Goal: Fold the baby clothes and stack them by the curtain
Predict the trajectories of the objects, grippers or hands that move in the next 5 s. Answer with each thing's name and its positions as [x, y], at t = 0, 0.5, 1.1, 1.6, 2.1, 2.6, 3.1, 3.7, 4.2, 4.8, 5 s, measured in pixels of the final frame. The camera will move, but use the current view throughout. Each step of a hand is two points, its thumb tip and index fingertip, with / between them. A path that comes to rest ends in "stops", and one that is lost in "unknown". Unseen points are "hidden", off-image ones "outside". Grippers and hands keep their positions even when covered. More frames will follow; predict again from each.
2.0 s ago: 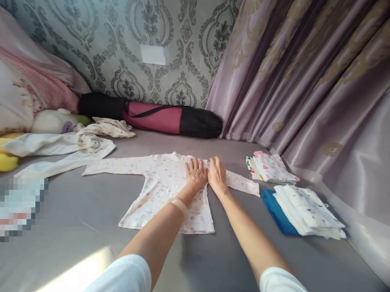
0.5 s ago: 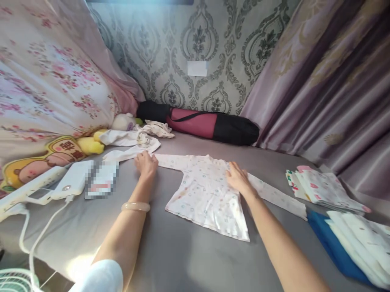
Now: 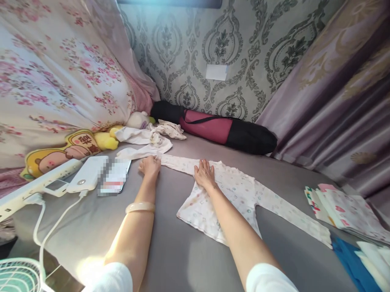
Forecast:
left hand: [158, 159]/[154, 159] [162, 158]/[161, 155] [190, 166]/[186, 159] [171, 161]/[166, 154] [221, 173]/[218, 164] [220, 186]/[214, 172] [217, 210]/[215, 189] [223, 258]/[226, 229] [193, 207]/[184, 210] [212, 202]/[208, 186] [217, 204]/[212, 188]
right hand: [196, 166]/[201, 161] [196, 166]/[200, 160] [201, 165]/[203, 160] [198, 168]/[202, 161] [234, 174]/[239, 167] [241, 183]/[246, 176] [239, 209]/[242, 192] [231, 256]/[223, 228] [259, 242]/[266, 253] [250, 213]/[249, 201] [239, 209]/[240, 195]

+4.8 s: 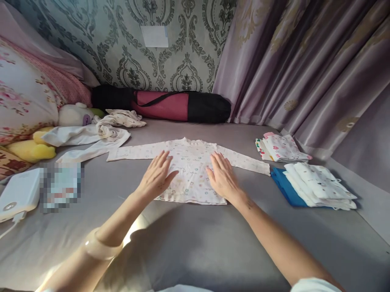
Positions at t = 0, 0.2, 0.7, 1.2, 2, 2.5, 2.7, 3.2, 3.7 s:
white patterned long-sleeved baby shirt: [190, 170] [190, 170] [189, 171] [187, 170] [181, 170] [183, 170] [186, 171] stops
left hand: [175, 174]/[172, 162] [183, 175]/[179, 162] [161, 163]/[163, 160] [155, 161]/[158, 160] [151, 160]/[153, 158] stops
right hand: [209, 171]/[210, 163] [203, 172]/[205, 161] [264, 167]/[261, 163] unknown

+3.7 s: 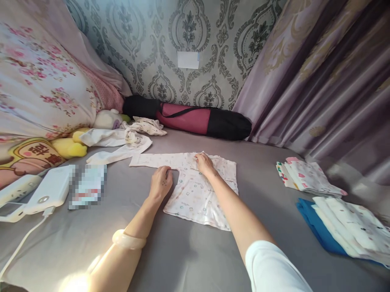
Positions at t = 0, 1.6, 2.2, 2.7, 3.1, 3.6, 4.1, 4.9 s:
white patterned long-sleeved baby shirt: [203, 187] [202, 186] [203, 187] [203, 188] [211, 190] [214, 193] [206, 190] [210, 189]
left hand: [170, 171]/[172, 170] [137, 160]/[129, 163] [142, 160]/[132, 162] [145, 150]/[141, 148] [173, 131]/[170, 128] [219, 153]/[218, 157] [188, 159]/[192, 154] [203, 163]/[199, 154]
right hand: [198, 160]/[194, 156] [187, 165]/[191, 158] [176, 170]/[180, 161] [221, 156]/[214, 156] [227, 159]/[217, 157] [231, 158]/[220, 159] unknown

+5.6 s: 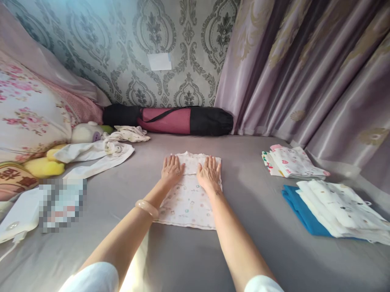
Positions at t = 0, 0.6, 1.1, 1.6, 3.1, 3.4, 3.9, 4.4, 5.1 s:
white patterned long-sleeved baby shirt: [191, 189] [191, 189] [191, 189] [191, 191] [194, 168] stops
left hand: [184, 163]/[177, 156] [180, 164]/[173, 158] [165, 177]/[164, 177] [158, 209]/[147, 214] [171, 157]/[174, 160] [170, 156]/[172, 156] [172, 156]/[169, 155] [191, 165]/[188, 158] [171, 168]/[165, 173]
right hand: [200, 166]/[207, 159] [209, 167]/[218, 161] [216, 168]/[218, 162] [224, 208]/[225, 201] [221, 161]/[219, 158] [220, 158]/[222, 157] [226, 157]/[225, 160] [193, 167]/[192, 160] [216, 172]/[221, 175]

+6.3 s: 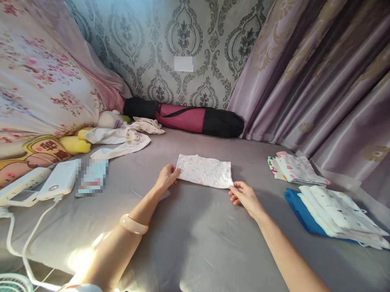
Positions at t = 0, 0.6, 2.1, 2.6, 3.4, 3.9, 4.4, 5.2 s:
white patterned long-sleeved baby shirt: [205, 172] [203, 170] [203, 172] [204, 172] [202, 167] [194, 166] [187, 165] [187, 166]
left hand: [181, 169]/[176, 173] [199, 162]/[200, 152] [182, 164]/[184, 159] [202, 167]/[203, 161] [204, 169]/[204, 160] unknown
right hand: [228, 187]/[232, 187] [212, 163]/[210, 156] [227, 172]/[227, 163] [229, 173]/[229, 179] [219, 163]/[219, 161] unknown

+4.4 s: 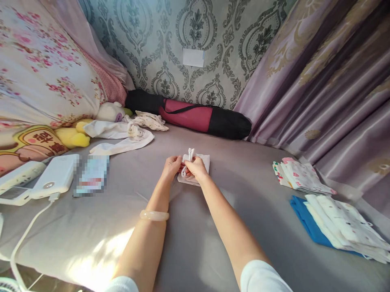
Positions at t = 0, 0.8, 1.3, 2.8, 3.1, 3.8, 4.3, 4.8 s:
white patterned long-sleeved baby shirt: [194, 168] [194, 168] [194, 168] [202, 170] [208, 167] [206, 170] [219, 166] [208, 163]
left hand: [184, 156]/[184, 161] [193, 163]/[193, 155] [175, 150]/[180, 151] [205, 162]/[202, 163] [214, 152]/[208, 161] [219, 164]/[216, 156] [207, 151]/[209, 155] [198, 149]/[200, 147]
right hand: [183, 161]/[185, 161] [198, 160]/[200, 151] [191, 160]/[195, 149] [214, 164]/[212, 161] [216, 154]/[200, 152] unknown

